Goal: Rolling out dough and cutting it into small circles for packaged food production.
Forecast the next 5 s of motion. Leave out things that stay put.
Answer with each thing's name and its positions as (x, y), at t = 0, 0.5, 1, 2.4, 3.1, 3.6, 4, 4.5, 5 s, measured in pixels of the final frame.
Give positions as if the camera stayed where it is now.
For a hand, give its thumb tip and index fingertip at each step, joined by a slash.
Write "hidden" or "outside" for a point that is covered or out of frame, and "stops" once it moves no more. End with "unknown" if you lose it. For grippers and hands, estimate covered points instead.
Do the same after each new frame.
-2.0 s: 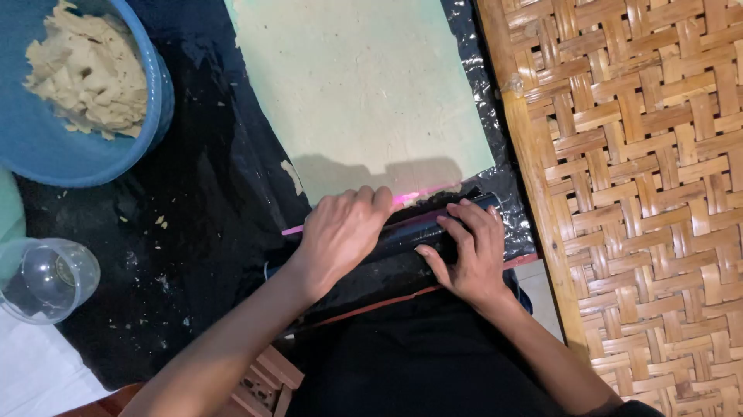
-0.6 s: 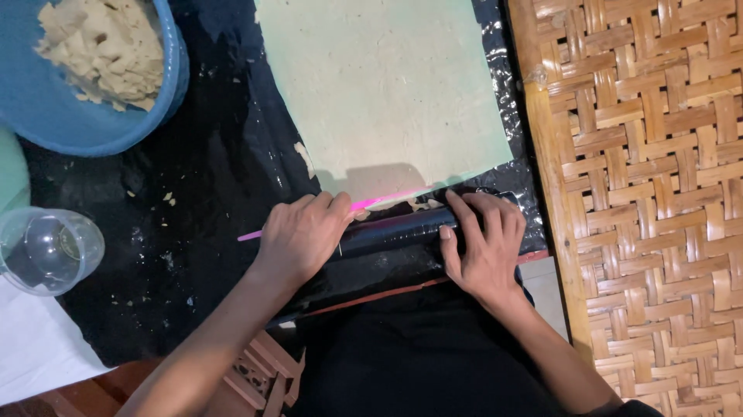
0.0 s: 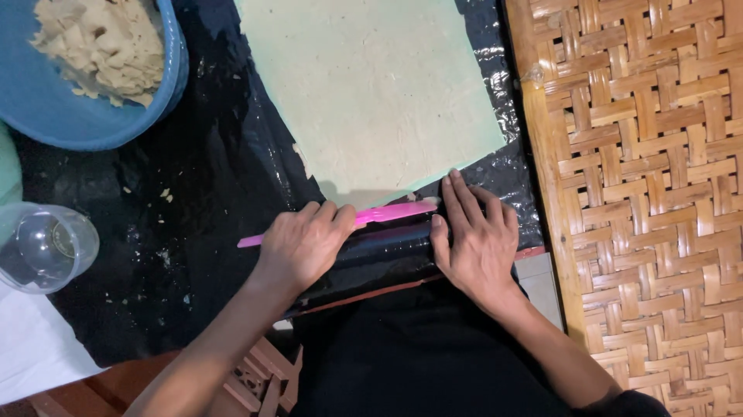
pink spatula: (360, 218) (308, 231) (322, 236) (258, 261) (355, 228) (329, 235) (226, 67) (217, 19) (201, 98)
black rolling pin: (389, 247) (375, 249) (372, 253) (362, 258) (381, 258) (378, 256) (375, 251) (380, 245) (374, 244)
clump of dough trimmings: hidden (349, 220) (349, 220) (349, 220) (410, 211) (391, 211) outside outside outside
left hand: (347, 226)/(335, 226) (314, 237)/(289, 245) (306, 234)/(296, 242) (273, 255)/(251, 294) (374, 216)/(337, 245) (360, 219)/(329, 248) (231, 83)/(233, 89) (252, 62)/(212, 16) (230, 148)/(190, 91)
right hand: (438, 216)/(449, 179) (436, 216)/(444, 175) (431, 218)/(443, 169) (411, 267)/(432, 218) (409, 268)/(432, 205) (420, 262)/(466, 205) (416, 253)/(444, 197) (414, 251)/(434, 200) (432, 244)/(430, 203)

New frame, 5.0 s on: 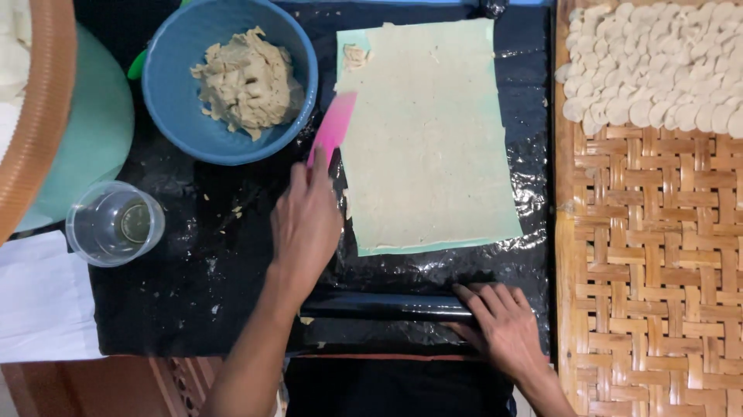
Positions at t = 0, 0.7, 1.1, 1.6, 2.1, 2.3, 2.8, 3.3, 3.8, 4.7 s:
pink spatula: (322, 148) (265, 205) stops
black rolling pin: (401, 307) (369, 255) (341, 235) (321, 230) (334, 193) (338, 159) (320, 157) (359, 151) (379, 160) (383, 165)
green sheet with rolled dough: (425, 137) (425, 137) (433, 140) (436, 187) (449, 255) (446, 261) stops
clump of dough trimmings: (354, 56) (354, 56) (354, 56) (354, 56) (354, 56) (354, 56) (361, 159) (366, 168) hidden hidden
left hand: (322, 189)/(315, 141) (357, 281)/(344, 250) (336, 278)/(310, 256) (337, 268)/(318, 260) (335, 220)/(310, 189) (335, 181)/(313, 144) (327, 183)/(299, 154) (354, 175)/(344, 135) (368, 184)/(367, 144) (379, 170)/(347, 117)
right hand: (452, 322)/(460, 284) (411, 267)/(409, 204) (403, 12)/outside (416, 72)/(410, 67) (440, 146)/(428, 131) (469, 122)/(467, 92) (382, 171)/(383, 163) (401, 209)/(387, 180) (419, 144)/(428, 106) (413, 146)/(426, 100)

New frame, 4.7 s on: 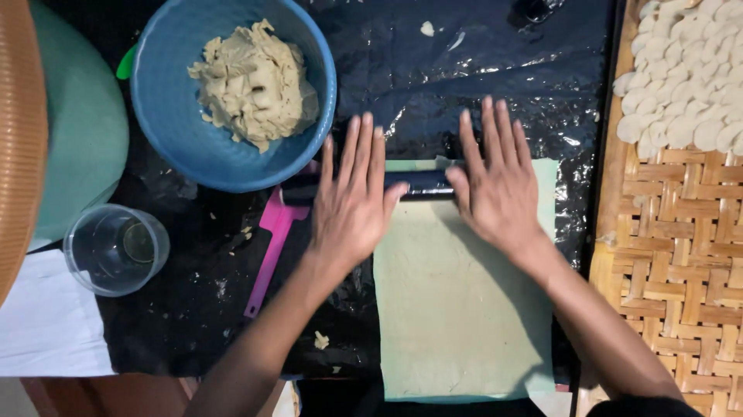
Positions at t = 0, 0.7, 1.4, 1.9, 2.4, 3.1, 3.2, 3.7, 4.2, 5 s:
black rolling pin: (412, 185) (416, 180) (429, 221) (430, 177) (443, 178) (444, 146) (441, 144) (439, 124) (437, 106) (439, 101)
thin strip of dough: hidden hidden hidden hidden hidden hidden hidden (420, 166) (400, 162) (398, 155)
left hand: (407, 190)/(374, 131) (410, 161)/(383, 113) (399, 243)/(386, 202) (412, 153)/(384, 104) (422, 159)/(390, 108) (403, 169)/(388, 132) (402, 167)/(387, 129) (401, 118)/(378, 124) (392, 102)/(370, 112) (389, 98)/(368, 106)
right hand: (447, 166)/(465, 113) (450, 141)/(465, 94) (457, 233)/(482, 182) (464, 148)/(476, 103) (468, 156)/(483, 107) (506, 43)/(510, 32) (519, 35)/(516, 31) (461, 160)/(457, 138) (412, 163)/(422, 156) (409, 157)/(411, 152)

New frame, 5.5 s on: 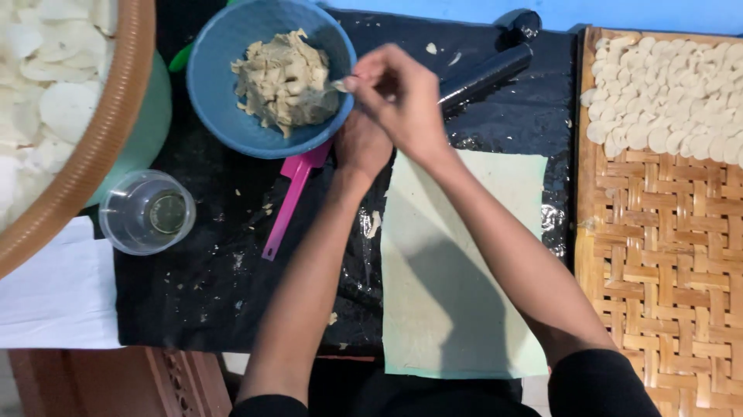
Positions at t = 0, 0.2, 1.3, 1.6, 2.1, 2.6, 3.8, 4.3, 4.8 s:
black rolling pin: (443, 93) (443, 105) (440, 98) (442, 70) (415, 75) stops
small black round cutter: (525, 25) (525, 25) (525, 25) (525, 25) (546, 16) (577, 156) (415, 153) (405, 153) (403, 154)
left hand: (397, 108)/(393, 84) (397, 114)/(382, 88) (401, 124)/(392, 103) (383, 128)/(382, 104) (403, 138)/(404, 135) (403, 143)/(401, 142) (388, 144)/(397, 142) stops
right hand: (348, 82)/(356, 76) (341, 96)/(334, 83) (346, 77)/(334, 65) (353, 65)/(365, 67) (514, 36)/(528, 7) (588, 147)/(588, 152) (407, 170)/(430, 142) (397, 163)/(421, 151) (398, 165)/(419, 150)

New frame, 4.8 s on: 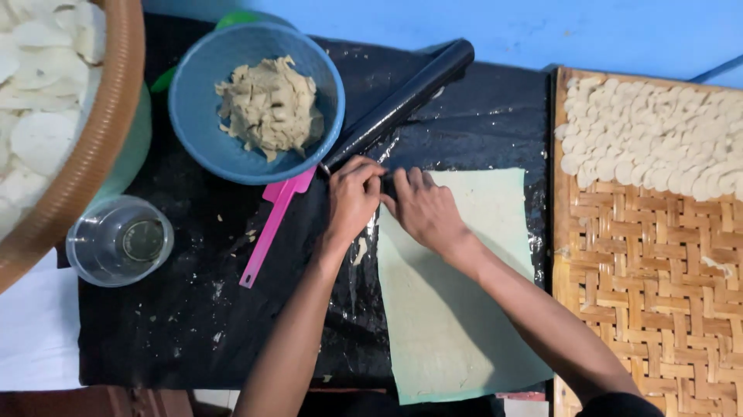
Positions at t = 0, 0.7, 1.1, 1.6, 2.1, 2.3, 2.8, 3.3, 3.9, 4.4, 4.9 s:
small black round cutter: (391, 184) (419, 182) (420, 181) (454, 188) (446, 186) (448, 184) (485, 188) (474, 189) (517, 191) (501, 186) (486, 196)
right hand: (385, 194)/(406, 180) (407, 193)/(432, 181) (407, 190)/(431, 176) (441, 198)/(468, 177) (436, 190)/(460, 175) (434, 190)/(459, 178) (472, 194)/(501, 180) (458, 191)/(486, 184) (503, 192)/(532, 181) (490, 185)/(517, 181) (473, 200)/(499, 187)

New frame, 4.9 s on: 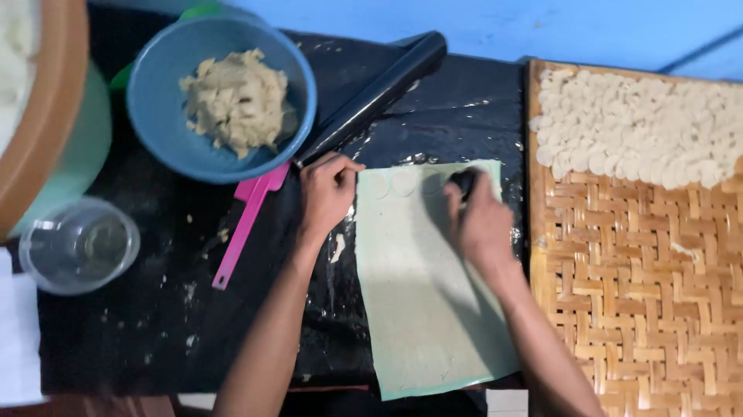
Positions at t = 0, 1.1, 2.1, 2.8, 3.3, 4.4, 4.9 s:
small black round cutter: (462, 182) (392, 200) (389, 210) (425, 213) (417, 211) (446, 208) (446, 209)
right hand: (450, 186)/(476, 173) (377, 211)/(399, 191) (379, 216)/(403, 202) (412, 224)/(433, 198) (408, 219)/(429, 203) (434, 212)/(456, 202) (438, 211)/(458, 197)

